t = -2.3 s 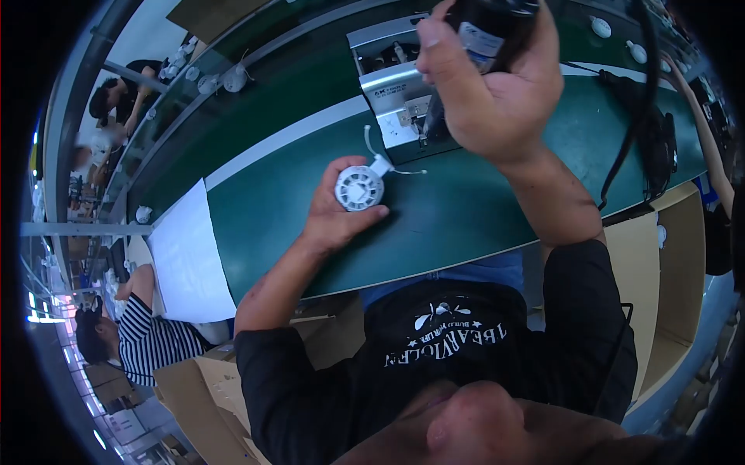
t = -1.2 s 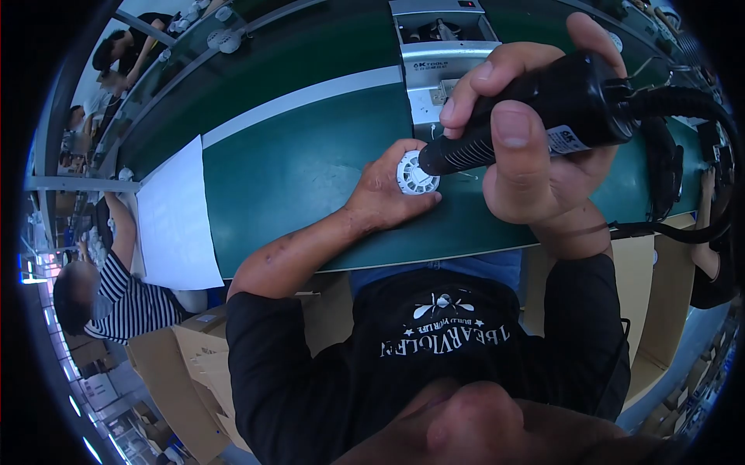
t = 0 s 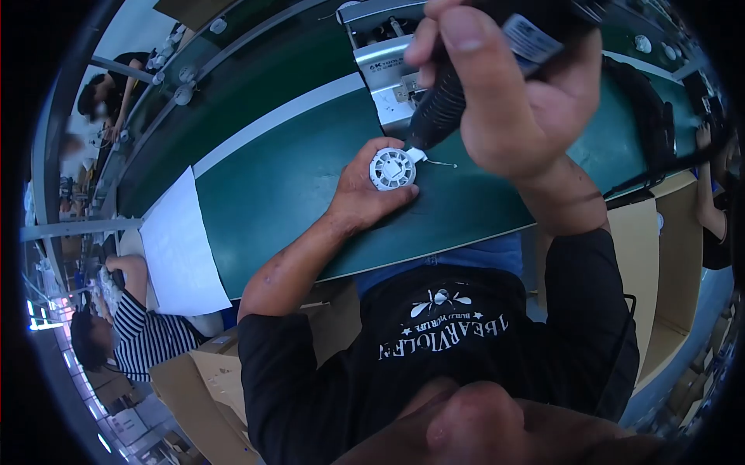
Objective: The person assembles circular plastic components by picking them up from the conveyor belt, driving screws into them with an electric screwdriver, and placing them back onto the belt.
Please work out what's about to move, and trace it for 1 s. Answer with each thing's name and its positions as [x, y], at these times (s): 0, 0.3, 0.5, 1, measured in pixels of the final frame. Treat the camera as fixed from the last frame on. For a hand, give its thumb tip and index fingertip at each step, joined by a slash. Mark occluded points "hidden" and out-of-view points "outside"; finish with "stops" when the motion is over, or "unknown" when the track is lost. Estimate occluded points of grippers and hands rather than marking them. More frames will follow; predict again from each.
black electric screwdriver: [495, 52] [482, 85] [478, 88] [464, 83]
right hand: [457, 53]/outside [466, 93]/outside [457, 95]/outside [432, 90]/outside

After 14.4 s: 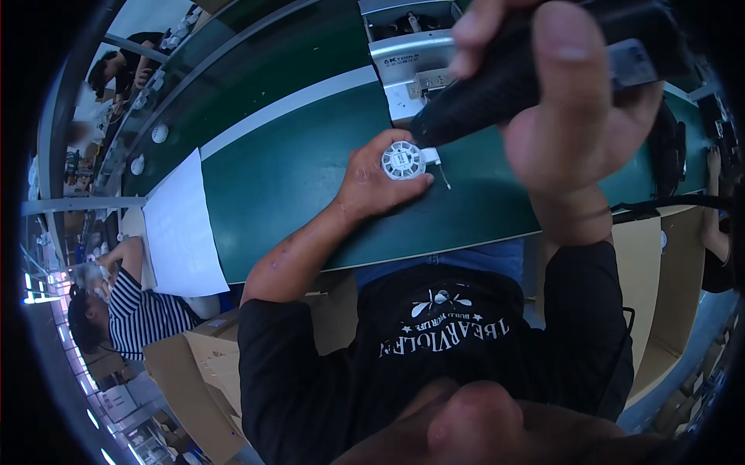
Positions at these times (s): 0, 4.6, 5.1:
white round plastic component: [403, 162] [167, 111] [167, 111]
white round plastic component: hidden [244, 30] [235, 46]
left hand: [424, 181]/[413, 145] [458, 167]/[447, 114] [229, 70]/[247, 39]

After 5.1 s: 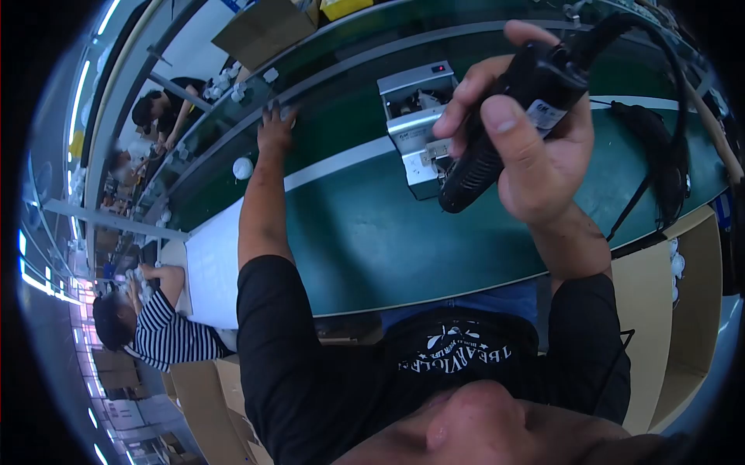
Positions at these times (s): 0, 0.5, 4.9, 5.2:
black electric screwdriver: [512, 122] hidden hidden [547, 68]
white round plastic component: [283, 114] [280, 147] [208, 208] [208, 208]
left hand: [278, 135]/[293, 108] [269, 151]/[279, 136] [396, 85]/[399, 68] [357, 108]/[345, 89]

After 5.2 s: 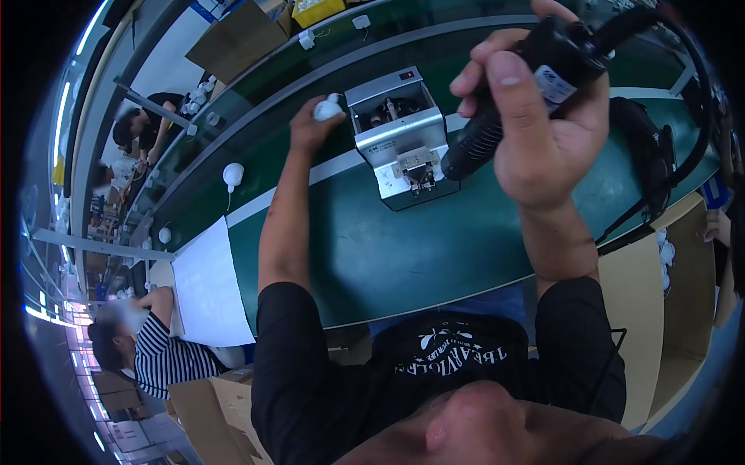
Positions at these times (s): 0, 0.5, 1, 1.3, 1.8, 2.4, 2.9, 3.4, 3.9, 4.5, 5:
black electric screwdriver: [524, 95] [430, 97] [412, 183] [400, 194] [400, 199] hidden hidden hidden hidden hidden hidden
white round plastic component: [327, 110] [371, 244] [393, 239] [391, 240] [391, 242] [391, 238] [389, 237] [387, 235] [387, 234] [384, 233] [264, 192]
left hand: [334, 117]/[321, 98] [342, 221]/[373, 214] [367, 221]/[400, 215] [367, 221]/[401, 215] [368, 219]/[402, 216] [368, 218]/[399, 215] [364, 216]/[397, 213] [362, 215]/[397, 212] [363, 213]/[398, 212] [364, 210]/[396, 214] [279, 188]/[259, 181]
right hand: [535, 74]/[548, 13] [415, 81]/[443, 13] [407, 188]/[427, 81] [377, 206]/[391, 96] [369, 220]/[369, 114] unknown

